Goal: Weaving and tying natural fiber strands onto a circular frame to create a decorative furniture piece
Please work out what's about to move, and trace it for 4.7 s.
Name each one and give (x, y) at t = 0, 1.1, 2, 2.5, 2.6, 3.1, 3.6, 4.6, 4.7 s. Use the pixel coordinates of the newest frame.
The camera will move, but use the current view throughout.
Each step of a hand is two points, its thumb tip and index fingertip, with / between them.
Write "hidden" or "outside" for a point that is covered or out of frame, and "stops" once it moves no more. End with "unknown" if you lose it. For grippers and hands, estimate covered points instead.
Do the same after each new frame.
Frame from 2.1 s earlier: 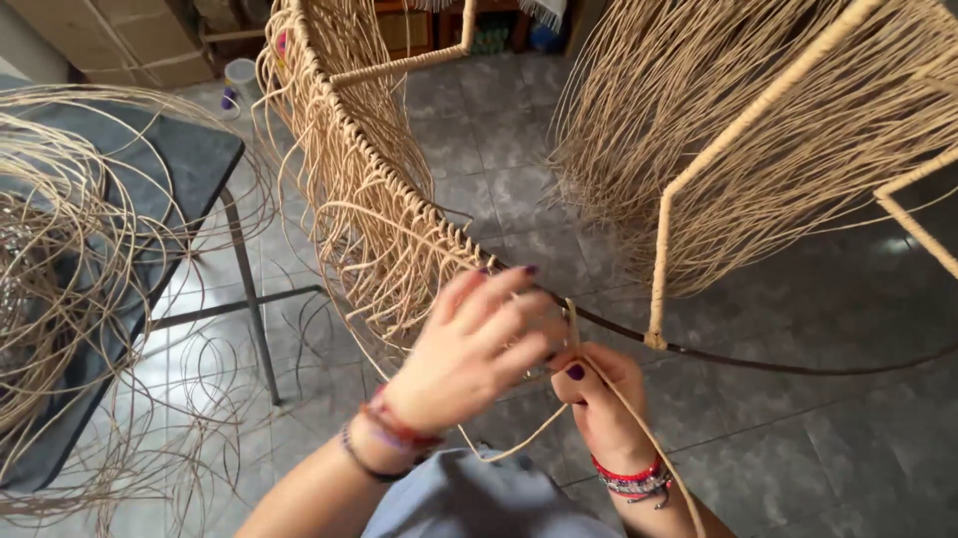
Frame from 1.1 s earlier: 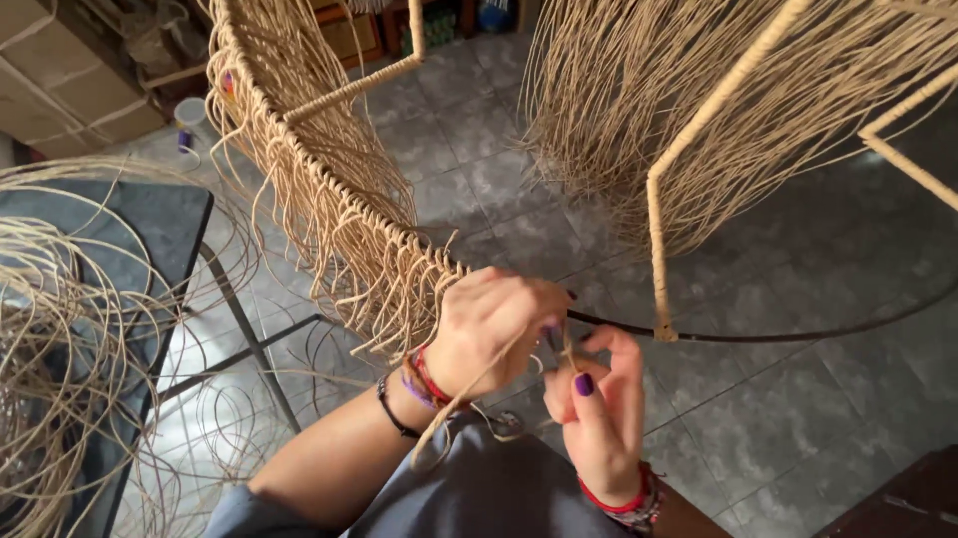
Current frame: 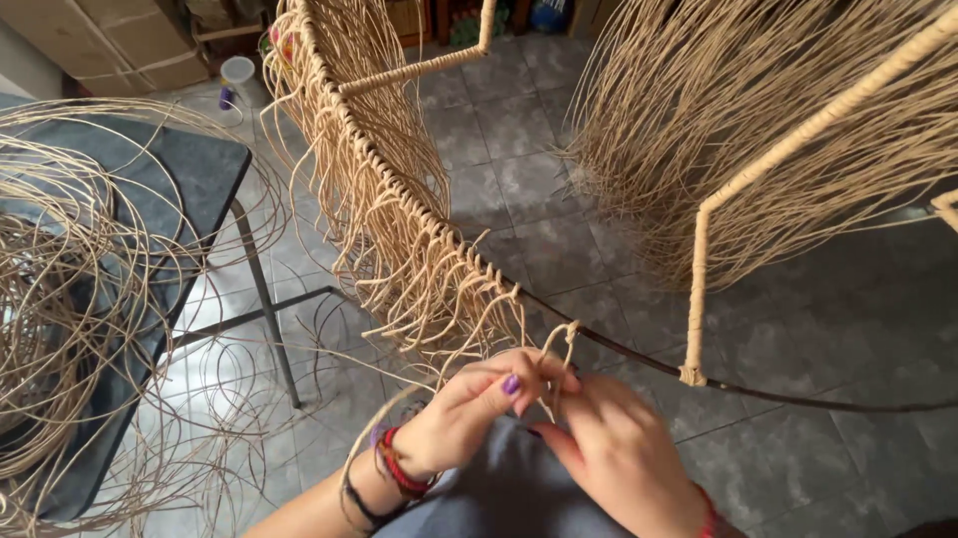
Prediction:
tan fiber strand: (551, 366) (524, 289) hidden hidden hidden hidden hidden hidden hidden
left hand: (516, 379)/(525, 414) (497, 338)/(541, 286) (361, 336)/(374, 322) outside outside outside outside outside outside
right hand: (536, 425)/(559, 398) (608, 299)/(599, 281) (432, 392)/(407, 368) (48, 412)/outside outside outside outside outside outside

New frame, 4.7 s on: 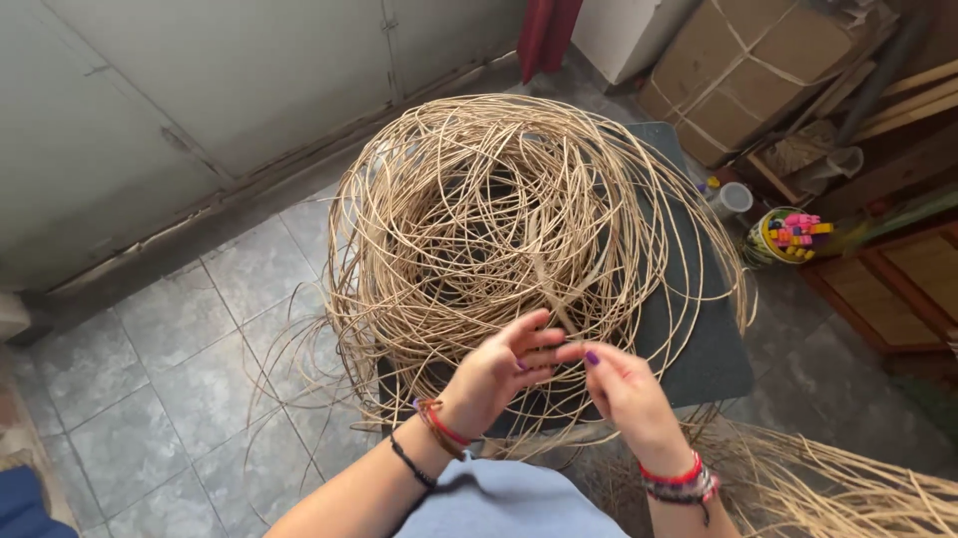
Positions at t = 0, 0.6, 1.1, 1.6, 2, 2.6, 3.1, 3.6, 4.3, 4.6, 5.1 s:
tan fiber strand: (563, 317) (569, 370) (576, 385) (525, 394) (561, 365) (502, 485) outside outside outside outside outside
left hand: (521, 362)/(546, 311) (499, 332)/(520, 342) (462, 507)/(526, 408) (464, 304)/(471, 338) (567, 472)/(585, 433) (523, 417)/(536, 435) (568, 480)/(566, 514) outside outside outside outside
right hand: (587, 354)/(558, 352) (609, 377)/(597, 378) (631, 347)/(633, 348) (591, 372)/(574, 363) (564, 414)/(540, 423) outside outside outside outside outside outside

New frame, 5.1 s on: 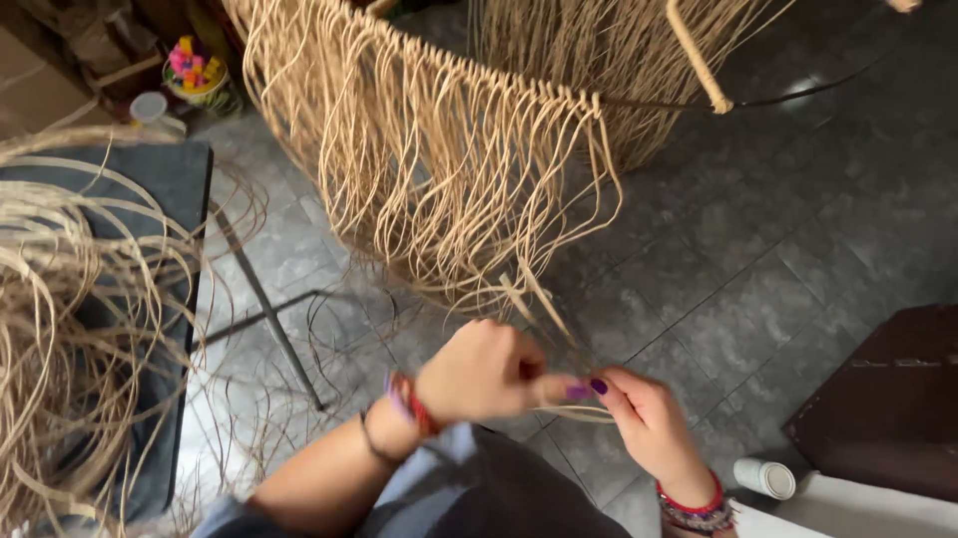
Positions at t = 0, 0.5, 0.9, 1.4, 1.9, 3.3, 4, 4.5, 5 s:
tan fiber strand: (569, 351) (569, 279) (541, 328) (528, 311) (468, 282) (626, 208) (607, 113) (629, 124) (663, 135)
left hand: (583, 373)/(531, 390) (432, 256)/(460, 244) (536, 340)/(550, 309) (512, 320)/(540, 285) (490, 293)/(483, 292) (586, 212)/(596, 208) (626, 160)/(632, 110) (613, 159)/(609, 148) (694, 176)/(687, 177)
right hand: (598, 383)/(584, 397) (675, 355)/(655, 345) (572, 340)/(573, 343) (557, 321)/(557, 321) (543, 302)/(546, 310) (676, 214)/(679, 225) (647, 92)/(632, 91) (641, 132)/(642, 83) (687, 183)/(653, 177)

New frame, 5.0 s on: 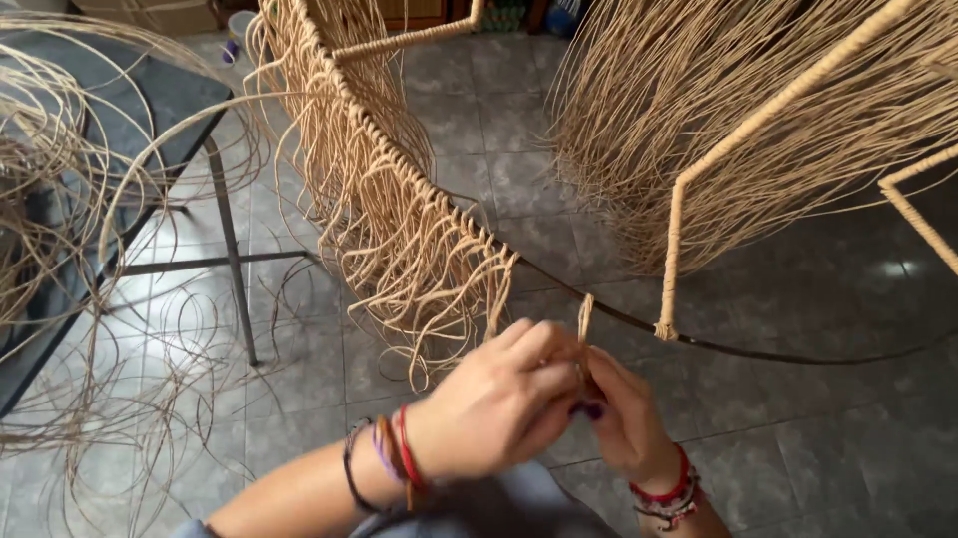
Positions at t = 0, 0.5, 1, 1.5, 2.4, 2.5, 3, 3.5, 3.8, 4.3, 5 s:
tan fiber strand: (584, 326) (541, 382) (556, 343) (530, 343) (509, 328) (501, 324) (465, 290) (439, 245) (444, 231) (441, 273) (380, 207)
left hand: (577, 399)/(573, 393) (563, 295)/(555, 258) (397, 296)/(391, 308) (328, 259)/(359, 228) (344, 237)/(353, 238) (387, 276)/(414, 277) (440, 299)/(471, 238) (422, 173)/(441, 185) (431, 148)/(443, 159) (369, 273)/(410, 276) (357, 223)/(373, 232)
right hand: (589, 390)/(568, 357) (580, 352)/(572, 338) (561, 328)/(551, 335) (538, 331)/(532, 331) (501, 333)/(495, 332) (497, 331)/(491, 332) (471, 300)/(456, 303) (463, 303)/(472, 295) (460, 322)/(457, 308) (452, 328)/(446, 311) (433, 225)/(464, 247)

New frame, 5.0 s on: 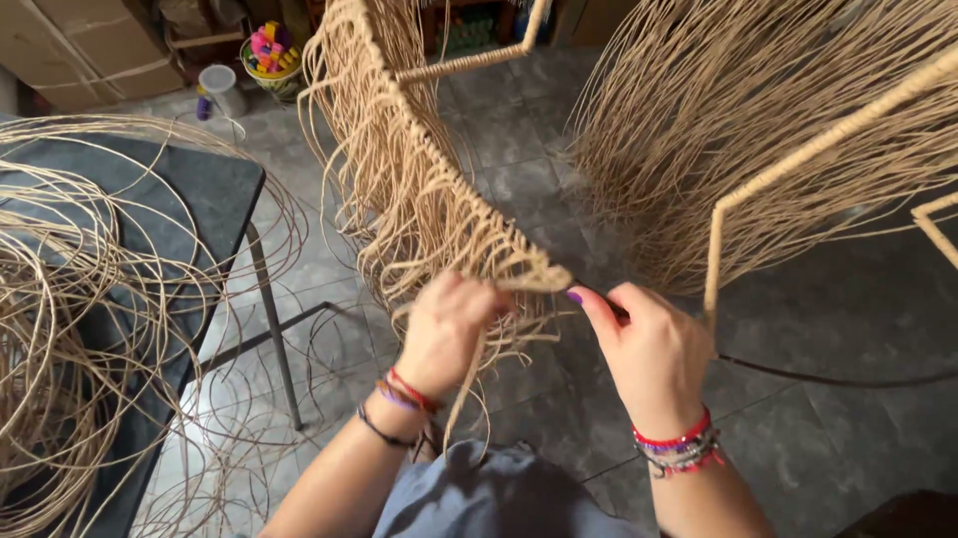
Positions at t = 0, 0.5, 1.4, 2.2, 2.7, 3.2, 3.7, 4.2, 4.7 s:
tan fiber strand: (516, 287) (548, 292) hidden hidden hidden hidden hidden hidden hidden
tan fiber strand: hidden hidden hidden outside (0, 335) (31, 306) (79, 308) (58, 324) (123, 340)
left hand: (501, 309)/(509, 311) (507, 354)/(546, 323) (15, 486)/(17, 458) outside (57, 334)/(72, 338) (163, 358)/(162, 364) (160, 374)/(167, 388) (48, 340)/(53, 330) (178, 381)/(183, 392)
right hand: (579, 297)/(611, 313) (603, 300)/(612, 277) (95, 465)/(45, 454) (77, 346)/(70, 345) (68, 337)/(45, 318) (3, 297)/(16, 319) (83, 286)/(87, 311) (111, 309)/(125, 333) (89, 302)/(96, 328)

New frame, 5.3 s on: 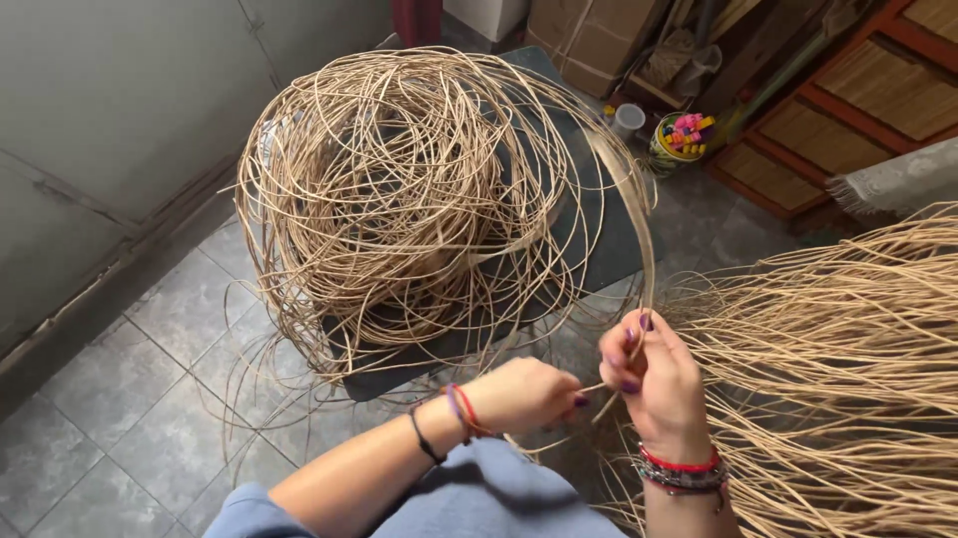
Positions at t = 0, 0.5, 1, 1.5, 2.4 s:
tan fiber strand: (632, 351) (586, 373) outside outside outside
left hand: (576, 413)/(567, 401) (576, 435)/(568, 468) (557, 416)/(556, 440) outside outside
right hand: (631, 334)/(630, 344) (616, 367)/(602, 381) (592, 514)/(569, 524) outside outside

